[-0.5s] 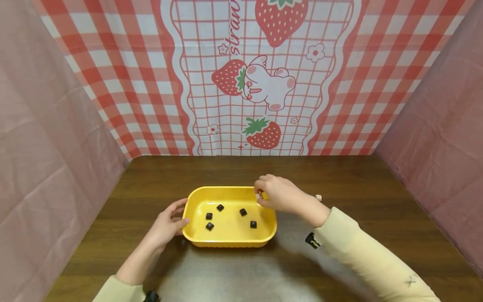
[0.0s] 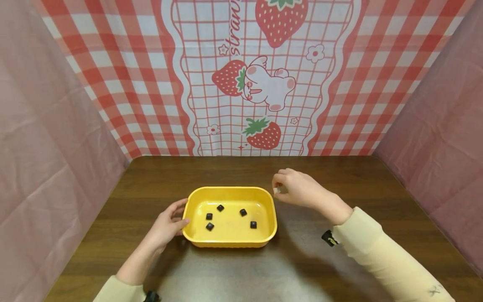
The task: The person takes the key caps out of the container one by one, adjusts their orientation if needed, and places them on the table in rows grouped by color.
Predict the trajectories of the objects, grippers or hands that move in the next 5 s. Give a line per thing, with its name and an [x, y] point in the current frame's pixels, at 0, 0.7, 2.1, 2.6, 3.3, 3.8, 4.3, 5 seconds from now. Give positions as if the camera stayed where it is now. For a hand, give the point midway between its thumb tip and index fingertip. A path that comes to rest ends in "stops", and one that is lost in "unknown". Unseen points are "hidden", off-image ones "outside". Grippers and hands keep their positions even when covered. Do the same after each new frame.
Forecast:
white key cap: [276, 190] [305, 187] [329, 196] stops
right hand: [280, 192] [309, 188] [332, 196] [330, 198] [328, 194] [318, 186] [301, 182] [271, 198]

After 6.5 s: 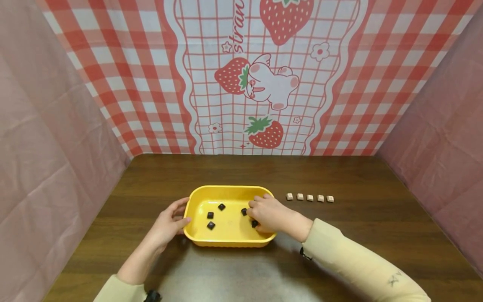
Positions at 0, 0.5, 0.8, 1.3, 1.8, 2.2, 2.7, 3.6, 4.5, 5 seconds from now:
black key cap: [254, 223] [253, 214] [259, 205] [280, 200] [292, 205] [294, 207] [292, 207] hidden [290, 207] [290, 207]
right hand: [260, 223] [258, 214] [264, 206] [284, 200] [297, 205] [297, 206] [295, 206] [278, 196] [247, 206] [248, 211]

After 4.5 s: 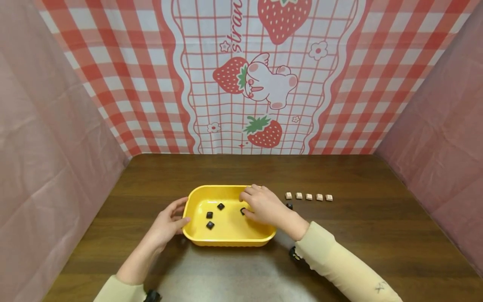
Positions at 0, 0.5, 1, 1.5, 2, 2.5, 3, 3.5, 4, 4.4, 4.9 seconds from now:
black key cap: [243, 211] [243, 211] [243, 211] [247, 209] [261, 202] [280, 195] [296, 197] [305, 202] [302, 205] [300, 207] hidden
right hand: [246, 205] [247, 210] [248, 210] [251, 208] [265, 203] [284, 196] [300, 198] [308, 204] [306, 206] [304, 207] [299, 203]

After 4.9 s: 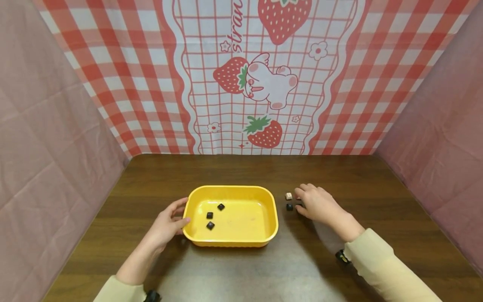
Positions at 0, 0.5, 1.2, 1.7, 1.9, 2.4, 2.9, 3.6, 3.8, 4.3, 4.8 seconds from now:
black key cap: [211, 226] [211, 226] [211, 226] [211, 226] [211, 226] [211, 226] [211, 226] [213, 228] [214, 228] [217, 225] [227, 218]
right hand: [300, 203] [289, 198] [259, 199] [236, 212] [230, 214] [220, 218] [217, 221] [220, 226] [221, 226] [224, 222] [232, 217]

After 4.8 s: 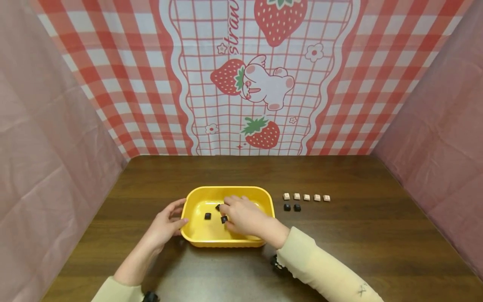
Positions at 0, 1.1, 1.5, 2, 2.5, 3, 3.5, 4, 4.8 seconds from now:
black key cap: [224, 219] [255, 205] [269, 202] [289, 197] [305, 200] [308, 206] stops
right hand: [230, 218] [260, 206] [274, 201] [294, 198] [310, 200] [313, 205] [313, 207] [311, 203] [287, 198]

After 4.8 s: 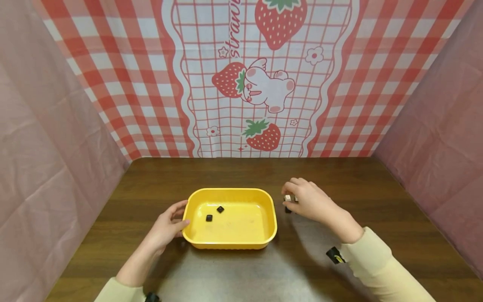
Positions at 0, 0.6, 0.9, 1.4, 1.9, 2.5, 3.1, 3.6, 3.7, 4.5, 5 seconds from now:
black key cap: [209, 218] [209, 218] [209, 218] [209, 218] [209, 218] [209, 218] [212, 223] [216, 226] [216, 226] [223, 224] [233, 218]
right hand: [288, 200] [258, 202] [244, 206] [228, 205] [220, 210] [216, 219] [218, 224] [222, 225] [222, 225] [230, 224] [238, 218]

